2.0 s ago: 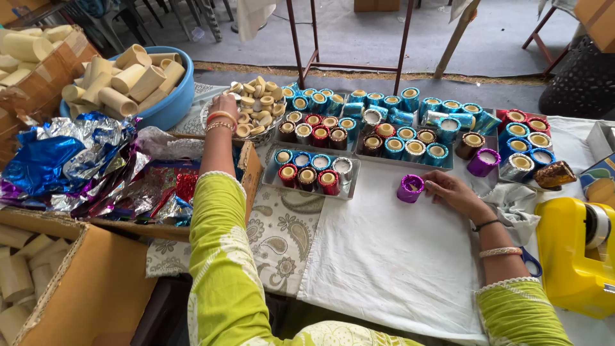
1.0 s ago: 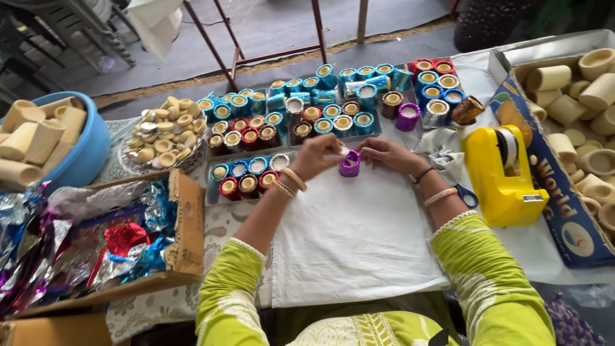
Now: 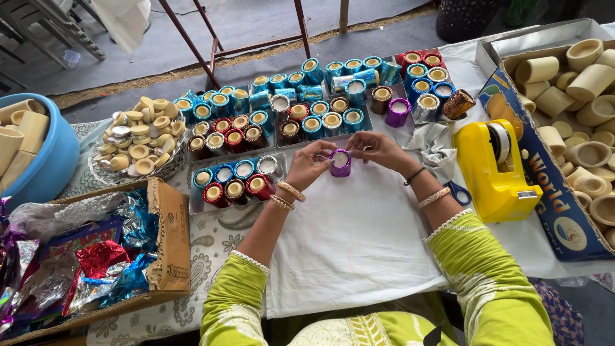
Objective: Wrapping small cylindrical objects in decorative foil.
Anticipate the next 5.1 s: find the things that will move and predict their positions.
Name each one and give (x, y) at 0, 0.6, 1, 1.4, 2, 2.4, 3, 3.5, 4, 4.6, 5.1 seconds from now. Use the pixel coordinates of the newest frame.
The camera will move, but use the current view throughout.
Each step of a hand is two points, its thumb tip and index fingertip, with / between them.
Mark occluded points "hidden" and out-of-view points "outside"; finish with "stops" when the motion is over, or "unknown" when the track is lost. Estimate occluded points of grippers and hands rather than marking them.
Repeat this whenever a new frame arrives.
purple foil-wrapped cylinder: (340, 163) (342, 166) (342, 165) (342, 164) (342, 164) (338, 163) (338, 161) (336, 160) (290, 144) (179, 179) (189, 189)
small round silver-topped lid: (339, 159) (341, 160) (341, 160) (340, 159) (341, 159) (338, 159) (338, 157) (336, 157) (290, 141) (178, 176) (186, 187)
left hand: (333, 162)/(335, 147) (337, 165)/(339, 157) (338, 168)/(337, 162) (337, 167)/(335, 163) (335, 165)/(336, 155) (346, 180)/(334, 145) (341, 172)/(334, 145) (345, 173)/(331, 144) (305, 155)/(286, 130) (193, 186)/(167, 172) (194, 202)/(173, 180)
right hand: (351, 155)/(348, 150) (347, 155)/(347, 152) (349, 152)/(349, 154) (349, 151)/(348, 156) (362, 133)/(355, 144) (351, 168)/(342, 147) (349, 149)/(343, 148) (356, 138)/(343, 145) (354, 134)/(338, 145) stops

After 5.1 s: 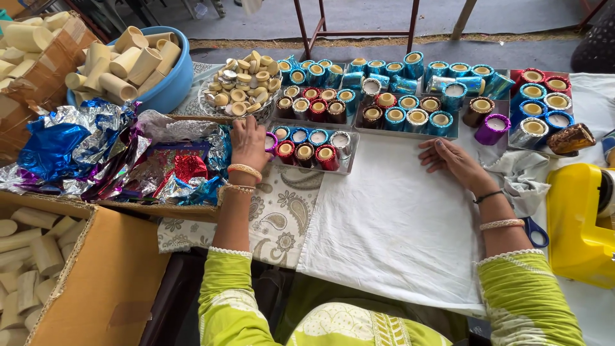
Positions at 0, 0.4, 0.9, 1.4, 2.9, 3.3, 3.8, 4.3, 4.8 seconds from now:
purple foil-wrapped cylinder: (270, 145) (268, 140) (292, 112) (292, 114) stops
small round silver-topped lid: (268, 142) (265, 136) (289, 107) (290, 110) stops
left hand: (271, 157)/(261, 132) (272, 153)/(258, 128) (297, 122)/(284, 99) (296, 125)/(283, 105) (422, 205)/(424, 187) (430, 212)/(427, 170) (428, 208)/(420, 167) (417, 196)/(417, 168) (416, 193)/(417, 169)
right hand: (438, 141)/(420, 148) (440, 142)/(421, 149) (440, 144)/(422, 150) (442, 143)/(423, 150) (438, 148)/(426, 150) (432, 156)/(428, 154) (540, 117)/(548, 117) outside outside

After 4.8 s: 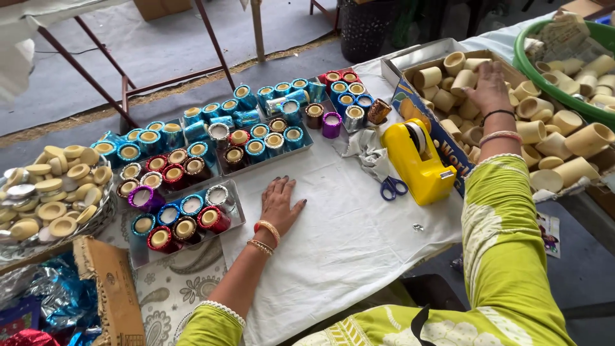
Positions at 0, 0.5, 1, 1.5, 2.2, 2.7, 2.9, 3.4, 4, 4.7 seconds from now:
bare wooden cylinder cup: (465, 83) (462, 66) (296, 181) (294, 183) (297, 192) (293, 195) (293, 190) (291, 178) (314, 200) (306, 179)
white wiping rag: (368, 152) (368, 152) (368, 152) (357, 147) (296, 180) (301, 187) (301, 186) (302, 176) (312, 182) (315, 186)
left hand: (303, 201)/(293, 181) (304, 196)/(297, 179) (305, 192)/(299, 168) (308, 193)/(295, 174) (309, 199)/(300, 184) (305, 207)/(301, 188) (300, 195)/(291, 176) (308, 188)/(295, 169) (318, 204)/(312, 185) (316, 193)/(301, 177)
right hand: (459, 92)/(478, 72) (442, 80)/(472, 58) (308, 199)/(291, 169) (362, 148)/(360, 136) (301, 194)/(296, 189) (300, 194)/(296, 189) (300, 190)/(298, 185) (312, 163)/(308, 162) (308, 177)/(298, 178) (315, 164)/(303, 174)

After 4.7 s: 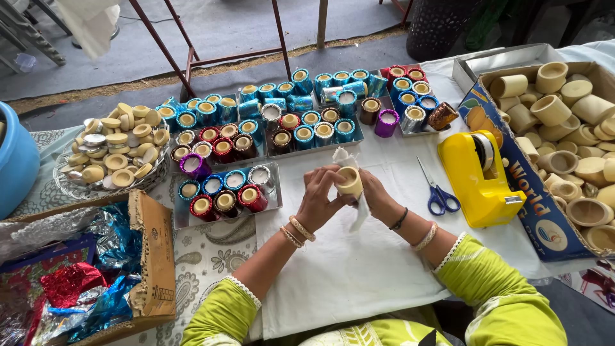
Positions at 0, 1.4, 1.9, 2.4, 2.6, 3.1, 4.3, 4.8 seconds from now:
bare wooden cylinder cup: (348, 182) (335, 177) (341, 174) (344, 176) (341, 174) (338, 171) (333, 179) (333, 176)
white wiping rag: (356, 190) (352, 197) (354, 189) (362, 185) (379, 175) (397, 181) stops
left hand: (356, 199)/(344, 180) (341, 189)/(326, 162) (343, 190)/(339, 162) (341, 191)/(334, 166) (339, 189)/(334, 164) stops
right hand: (359, 168)/(345, 175) (348, 165)/(336, 164) (351, 161)/(348, 157) (356, 157)/(348, 147) (375, 153)/(369, 149) (354, 168)/(353, 164) (420, 172)/(423, 169) (505, 218)/(517, 215)

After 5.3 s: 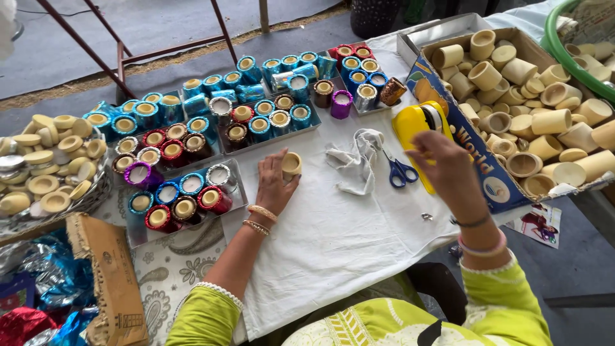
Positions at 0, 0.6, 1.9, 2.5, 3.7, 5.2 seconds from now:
bare wooden cylinder cup: (290, 165) (286, 169) (298, 177) (294, 171) (297, 166) (297, 166)
white wiping rag: (356, 160) (292, 152) (296, 154) (302, 183) hidden hidden
red foil sheet: (19, 324) (19, 324) (19, 324) (19, 324) (19, 324) outside
left hand: (297, 177)/(287, 148) (301, 176)/(286, 152) (307, 182)/(296, 157) (304, 180)/(295, 151) (314, 230)/(294, 195) outside
right hand: (405, 155)/(414, 141) (305, 170)/(291, 155) (306, 170)/(308, 164) (313, 169)/(304, 163) (363, 125)/(354, 116) (350, 133)/(355, 123)

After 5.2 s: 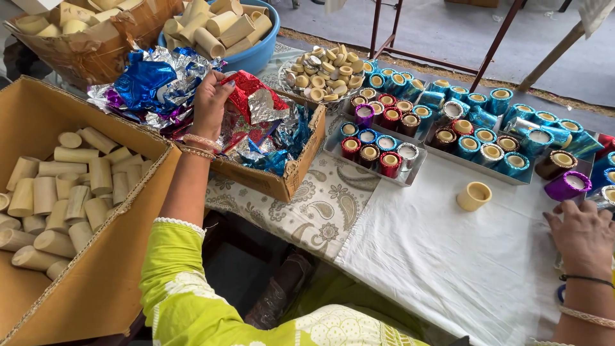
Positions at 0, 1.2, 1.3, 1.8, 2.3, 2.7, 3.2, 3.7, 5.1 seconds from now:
red foil sheet: (250, 104) (453, 148) (444, 154) (310, 167) (220, 145) (231, 150) (225, 150) (218, 150) hidden
left hand: (232, 84)/(230, 80) (452, 147)/(456, 133) (437, 151)/(437, 141) (295, 171)/(297, 168) (207, 159)/(211, 157) (215, 157)/(218, 155) (235, 154)/(220, 162) (219, 147)/(211, 152) (275, 107)/(278, 108)
right hand: (545, 216)/(560, 213) (465, 159)/(468, 146) (458, 163)/(457, 151) (445, 169)/(434, 164) (442, 165)/(432, 162) (443, 167)/(434, 165) (447, 169)/(436, 168) stops

